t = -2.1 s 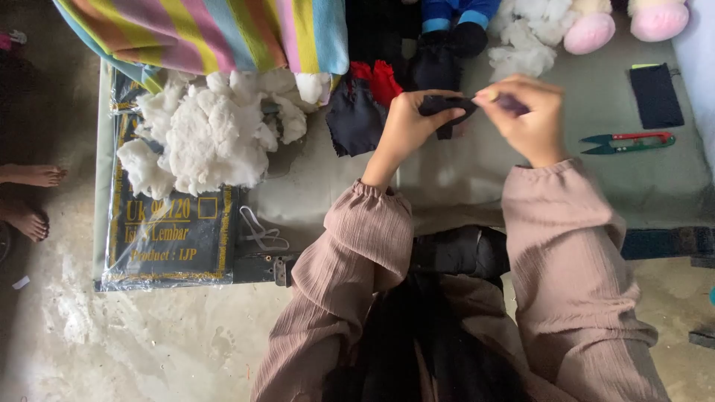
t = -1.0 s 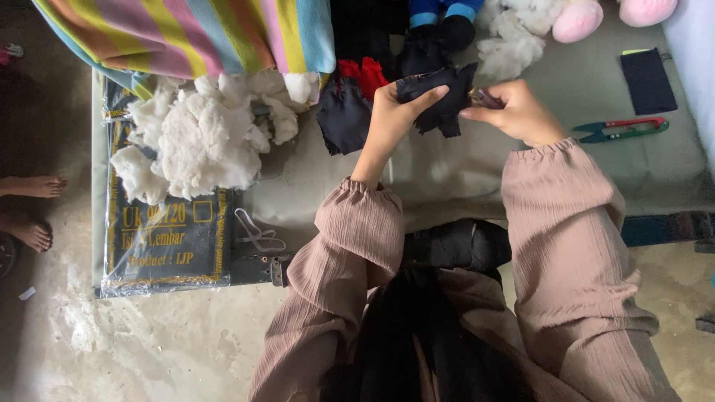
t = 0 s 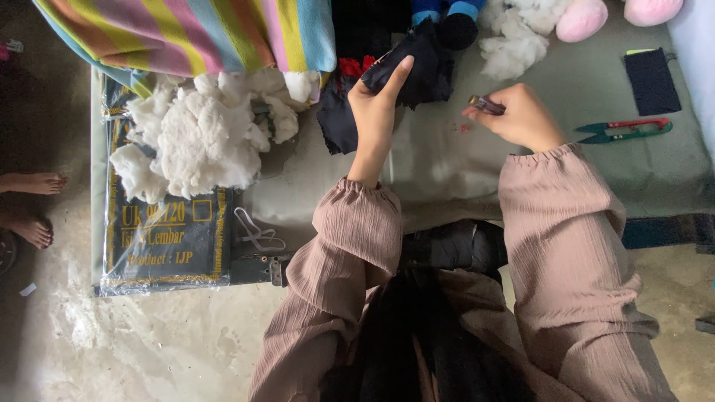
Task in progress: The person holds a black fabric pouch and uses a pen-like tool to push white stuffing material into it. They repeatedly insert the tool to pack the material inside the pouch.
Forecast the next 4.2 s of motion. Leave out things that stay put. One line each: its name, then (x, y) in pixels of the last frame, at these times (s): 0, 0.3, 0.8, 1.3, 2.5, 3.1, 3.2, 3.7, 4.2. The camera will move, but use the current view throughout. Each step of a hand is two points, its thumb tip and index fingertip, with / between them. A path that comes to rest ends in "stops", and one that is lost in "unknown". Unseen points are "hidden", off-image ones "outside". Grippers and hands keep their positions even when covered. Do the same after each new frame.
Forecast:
black fabric pouch: (416, 71) (414, 69) (412, 65) (367, 58) (383, 55) stops
purple pen-like tool: (488, 106) (488, 109) (488, 116) (491, 96) (481, 109) (478, 110) (475, 112) (477, 117) (476, 121)
left hand: (405, 64)/(396, 91) (405, 65)/(405, 77) (399, 62)/(394, 89) (377, 60)/(362, 38) (384, 62)/(373, 50) stops
right hand: (471, 114)/(475, 117) (477, 119)/(474, 113) (493, 121)/(491, 129) (475, 97)/(470, 90) (478, 114)/(468, 104) (460, 121)/(463, 119) (469, 117)/(459, 112) (472, 124)/(453, 114) (473, 130)/(453, 121)

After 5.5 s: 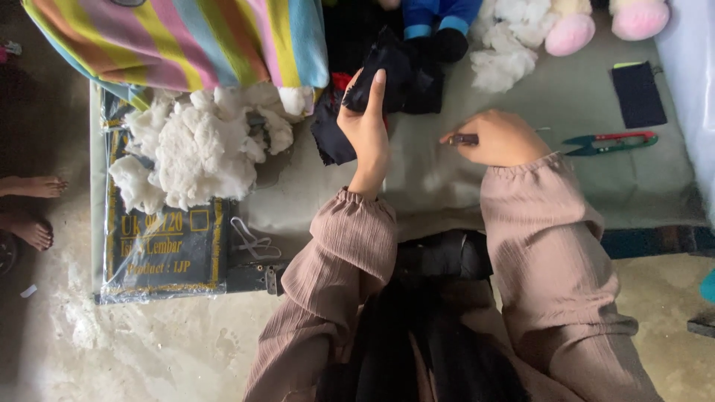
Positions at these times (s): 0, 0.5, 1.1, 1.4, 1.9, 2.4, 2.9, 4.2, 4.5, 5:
black fabric pouch: (380, 71) (380, 74) (381, 74) (381, 77) (389, 82) (394, 86) (400, 87) (402, 89) (399, 97) (440, 111)
purple pen-like tool: (467, 140) (480, 129) (486, 130) (481, 136) (483, 129) (476, 135) (478, 128) (478, 122) (491, 104) (479, 104)
left hand: (381, 80)/(370, 71) (379, 81)/(370, 72) (382, 82)/(374, 73) (382, 84)/(369, 76) (390, 85)/(376, 76) (394, 87)/(381, 77) (396, 90)/(385, 81) (397, 86)/(386, 78) (408, 89)/(402, 79) (407, 95)/(436, 77)
right hand: (462, 142)/(453, 148) (476, 134)/(459, 134) (482, 138)/(469, 141) (469, 145)/(475, 149) (474, 136)/(485, 147) (470, 142)/(482, 151) (467, 136)/(476, 144) (468, 131)/(476, 136) (477, 97)/(479, 112) (458, 121)/(449, 97)

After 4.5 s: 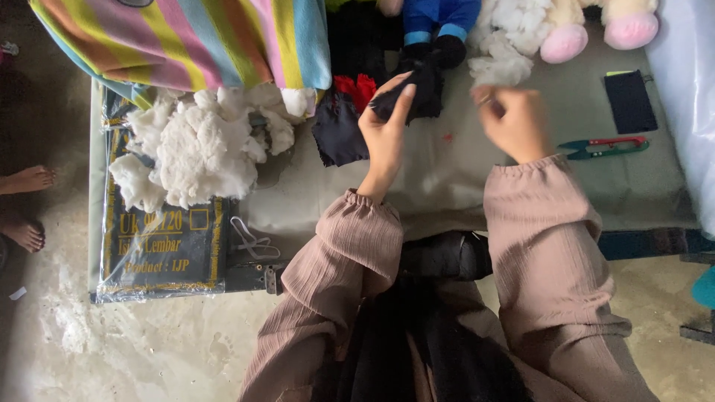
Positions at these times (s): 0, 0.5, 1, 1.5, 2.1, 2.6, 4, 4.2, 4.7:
black fabric pouch: (406, 96) (444, 111) (454, 109) (458, 123) (459, 126) (453, 124) (457, 133) (462, 127) (462, 136)
purple pen-like tool: (493, 106) (482, 105) (519, 97) (553, 88) (540, 97) (536, 114) (508, 133) (546, 108) (526, 105)
left hand: (415, 88)/(409, 78) (414, 94)/(441, 78) (451, 133)/(437, 101) (466, 143)/(468, 104) (471, 142)/(477, 114) (462, 138)/(469, 111) (468, 137)/(475, 119) (471, 145)/(475, 114) (471, 145)/(472, 126)
right hand: (479, 99)/(481, 113) (461, 121)/(453, 97) (535, 68)/(512, 77) (610, 72)/(575, 69) (547, 80)/(538, 82) (553, 99)/(544, 98) (504, 114)/(497, 121) (567, 86)/(553, 90) (539, 86)/(524, 95)

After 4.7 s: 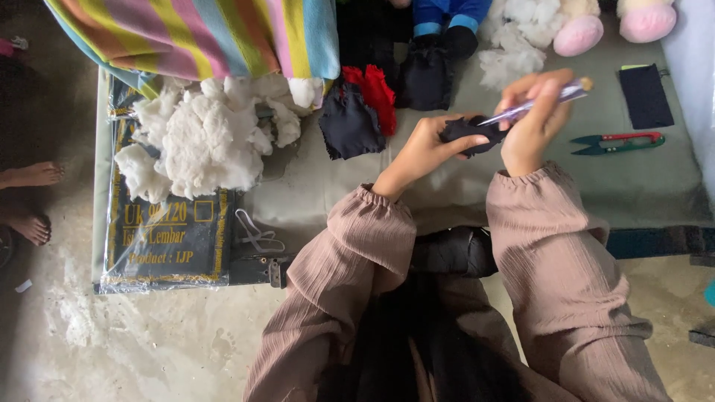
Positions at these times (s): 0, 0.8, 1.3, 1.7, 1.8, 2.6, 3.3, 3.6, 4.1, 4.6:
black fabric pouch: (470, 134) (465, 116) (452, 106) (471, 120) (474, 121) (457, 116) (457, 121) (458, 124) stops
purple pen-like tool: (537, 103) (549, 82) (521, 95) (522, 92) (517, 94) (567, 93) (560, 96) (539, 103) (548, 98) (532, 97)
left hand: (479, 144)/(481, 124) (458, 108)/(462, 94) (440, 95)/(448, 95) (447, 106)/(466, 100) (464, 123)/(471, 84) (471, 131)/(473, 109) (473, 134)/(474, 114) stops
right hand: (552, 83)/(536, 92) (596, 75)/(562, 70) (488, 99)/(491, 68) (493, 102)/(493, 96) (489, 105)/(484, 99) (615, 79)/(569, 76) (589, 78)/(550, 78) (539, 80)/(516, 76) (553, 76)/(537, 55) (530, 78)/(517, 58)

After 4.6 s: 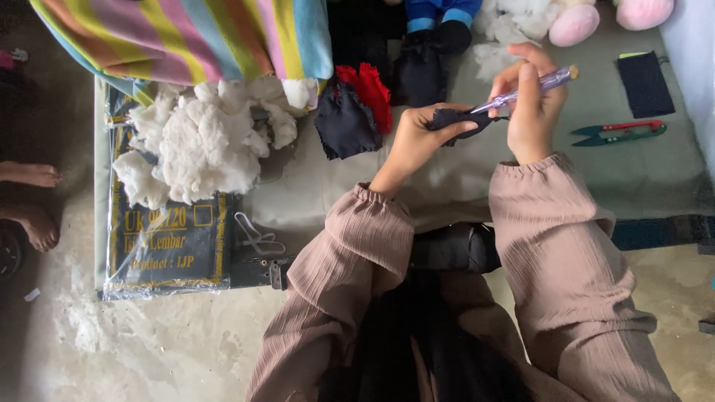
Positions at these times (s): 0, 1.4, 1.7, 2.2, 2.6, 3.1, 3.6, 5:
black fabric pouch: (458, 122) (395, 85) (395, 85) (420, 93) (443, 102) (448, 104) (449, 108) (451, 116)
purple pen-like tool: (528, 88) (616, 51) (509, 84) (511, 80) (502, 99) (558, 87) (556, 90) (525, 104)
left hand: (470, 128)/(471, 112) (387, 77)/(385, 63) (387, 77)/(385, 64) (431, 92)/(430, 77) (458, 114)/(454, 86) (457, 119)/(459, 94) (460, 120)/(462, 98) (451, 137)/(464, 91)
right hand: (525, 69)/(511, 48) (606, 30)/(596, 22) (492, 89)/(495, 72) (484, 77)/(482, 67) (468, 105)/(471, 86) (624, 72)/(575, 73) (619, 79)/(574, 75) (538, 83)/(521, 94)

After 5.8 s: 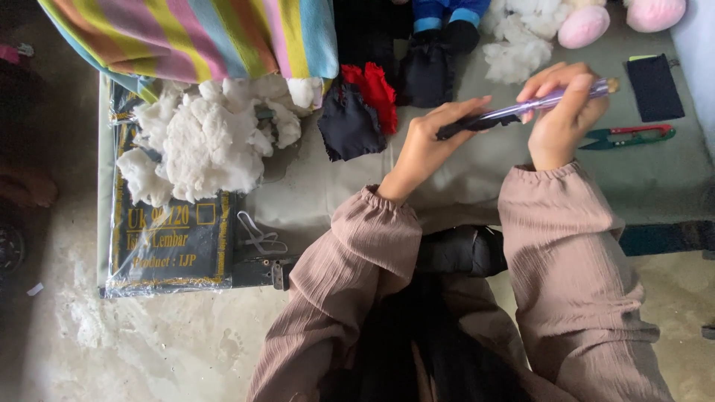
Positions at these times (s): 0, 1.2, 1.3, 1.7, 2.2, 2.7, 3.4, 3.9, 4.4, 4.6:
black fabric pouch: (471, 123) (405, 65) (407, 65) (418, 69) (427, 74) (416, 69) (422, 71) (423, 71) (436, 81) (429, 77)
purple pen-like tool: (547, 100) (473, 114) (461, 120) (485, 112) (499, 96) (489, 105) (486, 116) (495, 108) (496, 97) (499, 97)
left hand: (473, 137)/(485, 98) (378, 66)/(386, 53) (379, 69)/(391, 57) (392, 72)/(401, 64) (412, 78)/(414, 57) (391, 73)/(396, 58) (400, 74)/(400, 57) (402, 77)/(402, 59) (415, 84)/(417, 66) (408, 80)/(410, 62)
right hand: (581, 75)/(546, 92) (476, 113)/(452, 102) (466, 120)/(440, 106) (481, 112)/(462, 110) (469, 101)/(477, 102) (469, 108)/(463, 94) (480, 118)/(469, 113) (471, 116)/(474, 112) (462, 107)/(481, 103) (469, 106)/(480, 109)

